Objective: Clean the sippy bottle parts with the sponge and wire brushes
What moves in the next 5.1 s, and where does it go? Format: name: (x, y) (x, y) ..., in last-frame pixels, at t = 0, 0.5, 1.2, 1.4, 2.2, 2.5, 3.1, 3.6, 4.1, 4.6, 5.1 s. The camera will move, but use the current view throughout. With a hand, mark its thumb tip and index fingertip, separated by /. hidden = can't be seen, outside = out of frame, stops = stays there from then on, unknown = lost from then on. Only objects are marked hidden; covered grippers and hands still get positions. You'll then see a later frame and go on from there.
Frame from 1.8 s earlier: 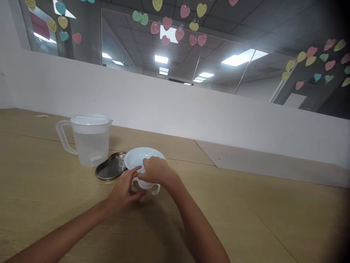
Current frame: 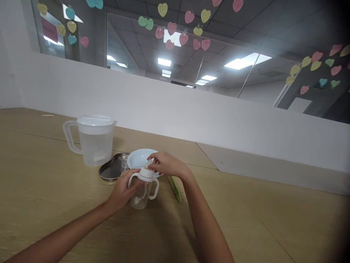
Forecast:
clear dome bottle cap: (125, 162) (125, 162) (125, 162) (125, 162) (125, 160) (123, 159) (143, 159) (150, 170) (149, 170) (149, 171) (150, 169)
silicone nipple with weighted straw: (149, 164) (148, 172) hidden hidden hidden (149, 172) hidden hidden hidden (149, 172) (149, 173)
left hand: (143, 180)/(143, 171) (141, 180)/(140, 167) (125, 165)/(124, 159) (122, 159)/(120, 155) (126, 163)/(130, 156) (121, 163)/(124, 151) (137, 178)/(129, 157) (148, 188)/(145, 165) (148, 188)/(147, 171) (147, 189)/(145, 168) (147, 190)/(145, 167)
right hand: (149, 167)/(147, 162) (151, 171)/(148, 171) (148, 170)/(146, 166) (148, 169)/(146, 165) (149, 169)/(147, 165) (147, 164)/(146, 158) (144, 168)/(135, 151) (156, 175)/(144, 167) (155, 177)/(145, 165) (157, 181)/(145, 155) (146, 175)/(143, 164)

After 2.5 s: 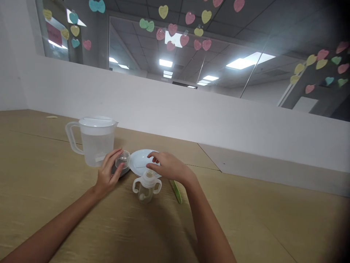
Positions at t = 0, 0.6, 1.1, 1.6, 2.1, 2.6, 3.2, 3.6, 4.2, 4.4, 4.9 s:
clear dome bottle cap: (124, 160) (142, 160) (150, 171) (150, 171) (150, 172) (150, 169) (151, 169) (150, 165) (157, 168) (155, 168) (153, 165)
left hand: (122, 163)/(124, 151) (138, 178)/(129, 157) (148, 189)/(145, 166) (148, 189)/(147, 172) (148, 190)/(146, 169) (147, 191)/(145, 168) (147, 191)/(146, 168) (148, 191)/(147, 173) stops
right hand: (147, 165)/(147, 159) (144, 168)/(135, 151) (156, 176)/(144, 167) (156, 178)/(146, 166) (157, 182)/(145, 155) (146, 176)/(143, 165) (149, 171)/(144, 167) (148, 169)/(144, 161) (154, 160)/(156, 166) (153, 162)/(155, 167) (154, 154)/(154, 162)

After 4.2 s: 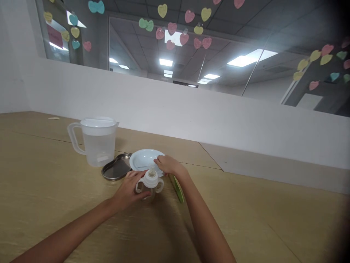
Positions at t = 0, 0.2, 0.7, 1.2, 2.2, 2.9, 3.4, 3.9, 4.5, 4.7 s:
white screw collar: (151, 176) (151, 176) (151, 176) (149, 177) (150, 177) (149, 178) (151, 178) (155, 171) (157, 143) (150, 146)
silicone nipple with weighted straw: (152, 172) (152, 172) (152, 172) hidden hidden hidden hidden (156, 166) (159, 142) (153, 146)
left hand: (150, 192)/(150, 172) (150, 192)/(150, 172) (150, 192)/(149, 172) (150, 192)/(150, 170) (149, 190)/(149, 168) (147, 190)/(149, 173) (148, 190)/(149, 167) (149, 190)/(149, 168) (146, 190)/(142, 162) (142, 183)/(143, 167)
right hand: (155, 159)/(158, 166) (154, 162)/(157, 167) (155, 153)/(156, 162) (148, 183)/(151, 174) (151, 182)/(146, 175) (155, 178)/(144, 185) (150, 169)/(153, 169) (161, 162)/(151, 165) (165, 139)/(161, 138) (156, 144)/(153, 144)

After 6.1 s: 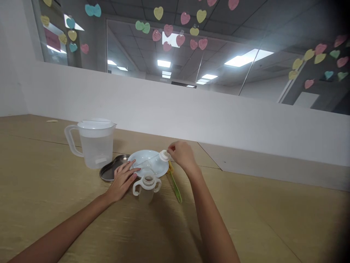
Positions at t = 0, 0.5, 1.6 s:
white screw collar: (164, 156) (133, 167) (131, 170)
silicone nipple with weighted straw: (167, 154) (138, 165) (136, 166)
left hand: (135, 174)/(140, 169) (134, 174)/(134, 160) (130, 175)/(131, 162)
right hand: (170, 150)/(169, 151) (136, 166)/(135, 166) (136, 166)/(134, 164)

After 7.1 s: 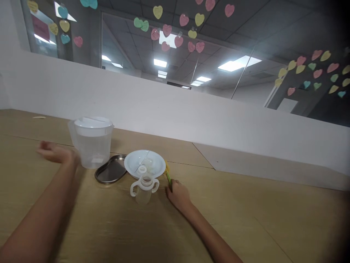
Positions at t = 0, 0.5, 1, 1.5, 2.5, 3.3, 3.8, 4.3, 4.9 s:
clear dome bottle cap: (148, 165) (148, 165) (148, 165) (148, 165) (148, 165) (148, 165) (148, 165) (145, 161) (154, 145)
silicone nipple with weighted straw: (145, 161) (146, 164) (146, 168) (149, 151) (146, 140) (117, 166) (117, 164) (117, 164) hidden
yellow sponge brush with green handle: (169, 178) (176, 169) (170, 166) (164, 166) (170, 164) (169, 165) (167, 165) stops
right hand: (168, 187)/(169, 187) (177, 179)/(174, 174) (172, 180)/(169, 174) (167, 181)/(163, 172) (172, 177)/(168, 172) (171, 177)/(167, 173) (170, 178)/(166, 173) (170, 178)/(166, 173) (170, 181)/(165, 174)

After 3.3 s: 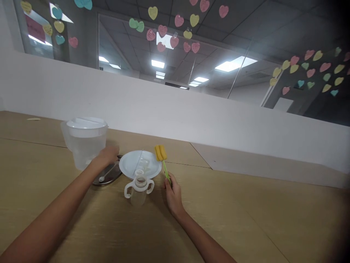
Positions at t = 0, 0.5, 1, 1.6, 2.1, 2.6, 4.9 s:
clear dome bottle cap: (144, 165) (144, 165) (140, 162) (148, 145) (148, 144) (150, 145) (113, 169)
yellow sponge brush with green handle: (165, 165) (163, 165) (163, 165) (161, 167) (159, 167) (160, 168) (173, 165)
left hand: (118, 159)/(120, 156) (141, 164)/(146, 155) (138, 164)/(143, 157) (151, 147)/(146, 142) (149, 144)/(145, 140) (150, 145)/(148, 142) (116, 163)/(118, 156)
right hand: (166, 177)/(163, 173) (165, 178)/(162, 173) (165, 178)/(162, 173) (165, 180)/(161, 174) (165, 182)/(160, 179) (165, 182)/(160, 179) (172, 175)/(169, 178)

